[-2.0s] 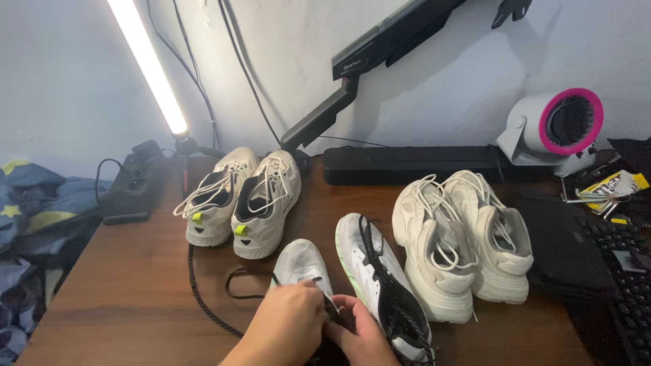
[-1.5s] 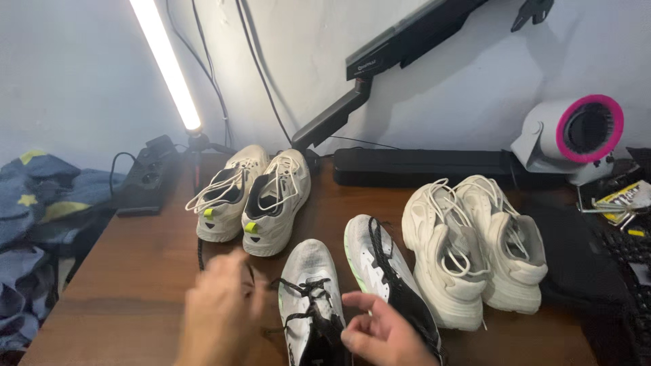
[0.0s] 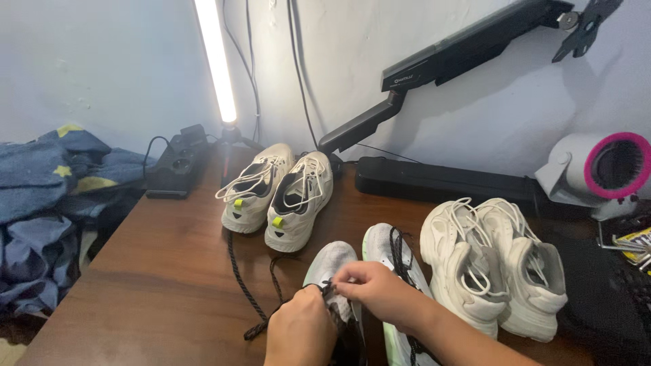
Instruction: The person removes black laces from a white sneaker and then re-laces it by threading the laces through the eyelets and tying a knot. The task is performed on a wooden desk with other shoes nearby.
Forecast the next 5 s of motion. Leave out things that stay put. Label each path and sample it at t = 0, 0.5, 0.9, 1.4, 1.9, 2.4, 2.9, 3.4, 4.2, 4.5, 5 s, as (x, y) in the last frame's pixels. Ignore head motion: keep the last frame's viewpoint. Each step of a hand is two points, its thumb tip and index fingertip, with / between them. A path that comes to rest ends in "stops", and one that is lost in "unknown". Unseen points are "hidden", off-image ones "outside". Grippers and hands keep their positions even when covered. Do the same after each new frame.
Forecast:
white sneaker with black lining and green sole: (336, 303) (343, 304) (337, 300) (332, 298) (332, 297) (337, 300) (336, 302) (331, 301) (332, 298) (333, 298) (319, 293)
black shoelace: (323, 289) (331, 291) (332, 289) (341, 287) (344, 289) (357, 293) (348, 285) (332, 291) (343, 289) (353, 295) (342, 287)
left hand: (323, 305)/(314, 305) (320, 306)/(317, 301) (309, 297)/(308, 297) (307, 299)/(307, 297) (310, 298)/(310, 298) (313, 299)/(313, 298) (313, 302)/(313, 302) (314, 302)/(313, 300) (310, 300)/(309, 300) (310, 287)/(304, 286) (299, 287)/(299, 271)
right hand: (341, 289)/(339, 295) (345, 289)/(342, 302) (351, 292)/(339, 305) (385, 274)/(373, 292) (424, 267)/(410, 286) (474, 274)/(454, 288) (418, 267)/(407, 253) (344, 299)/(344, 293) (415, 272)/(411, 288) (447, 304)/(434, 315) (510, 285)/(493, 262)

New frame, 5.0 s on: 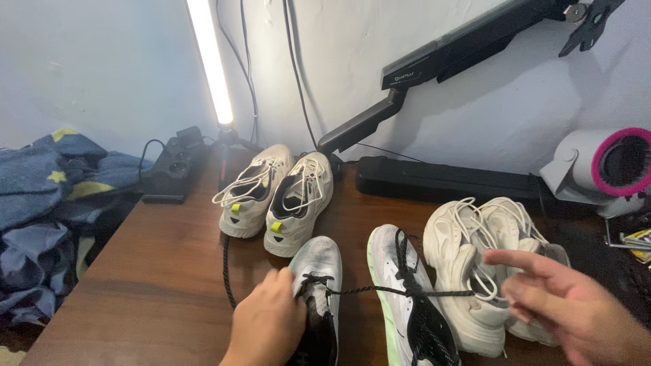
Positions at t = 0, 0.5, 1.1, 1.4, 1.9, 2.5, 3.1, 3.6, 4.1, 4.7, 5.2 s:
white sneaker with black lining and green sole: (317, 300) (315, 305) (317, 301) (316, 296) (318, 306) (323, 311) (322, 308) (324, 313) (321, 308) (322, 313) (318, 313)
black shoelace: (341, 291) (335, 288) (332, 283) (325, 275) (332, 281) (335, 287) (329, 279) (331, 302) (281, 277) (274, 293) (273, 291)
left hand: (297, 294)/(297, 277) (320, 284)/(315, 284) (324, 261)/(325, 267) (318, 228)/(309, 243) (293, 234)/(300, 234) (320, 266)/(331, 268) (269, 191)/(275, 184) (331, 291)/(335, 285) (265, 178)/(258, 180) (325, 337)/(299, 311) (298, 346)/(293, 294)
right hand: (511, 287)/(493, 263) (327, 348)/(327, 302) (356, 333)/(357, 298) (352, 337)/(346, 307) (362, 346)/(352, 310) (352, 349)/(345, 310) (362, 360)/(353, 324) (358, 363)/(348, 323) (368, 363)/(358, 326) (332, 318)/(324, 300) (316, 314)/(317, 312)

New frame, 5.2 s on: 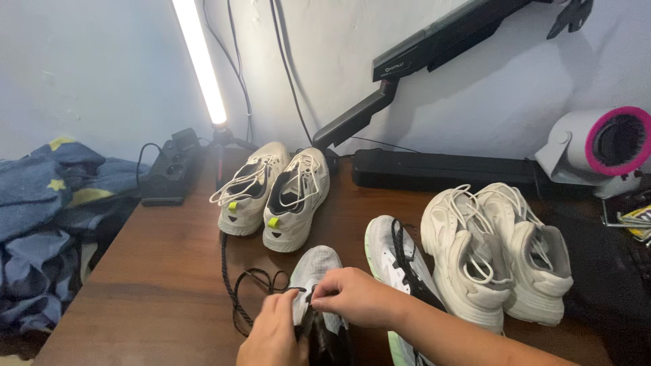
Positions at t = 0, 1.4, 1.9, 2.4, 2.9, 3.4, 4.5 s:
white sneaker with black lining and green sole: (320, 307) (318, 303) (318, 306) (330, 308) (330, 320) (324, 311) (329, 316)
black shoelace: (275, 287) (299, 285) (298, 286) (326, 283) (298, 284) (306, 288) (333, 298)
left hand: (302, 340)/(295, 289) (296, 332)/(287, 272) (297, 335)/(284, 272) (303, 335)/(305, 281) (306, 307)/(304, 290) (302, 321)/(302, 293) (320, 299)/(325, 297)
right hand: (316, 307)/(318, 306) (328, 266)/(318, 248) (322, 266)/(327, 267) (405, 171)/(401, 177) (323, 306)/(315, 291) (356, 243)/(354, 211) (337, 349)/(341, 343)

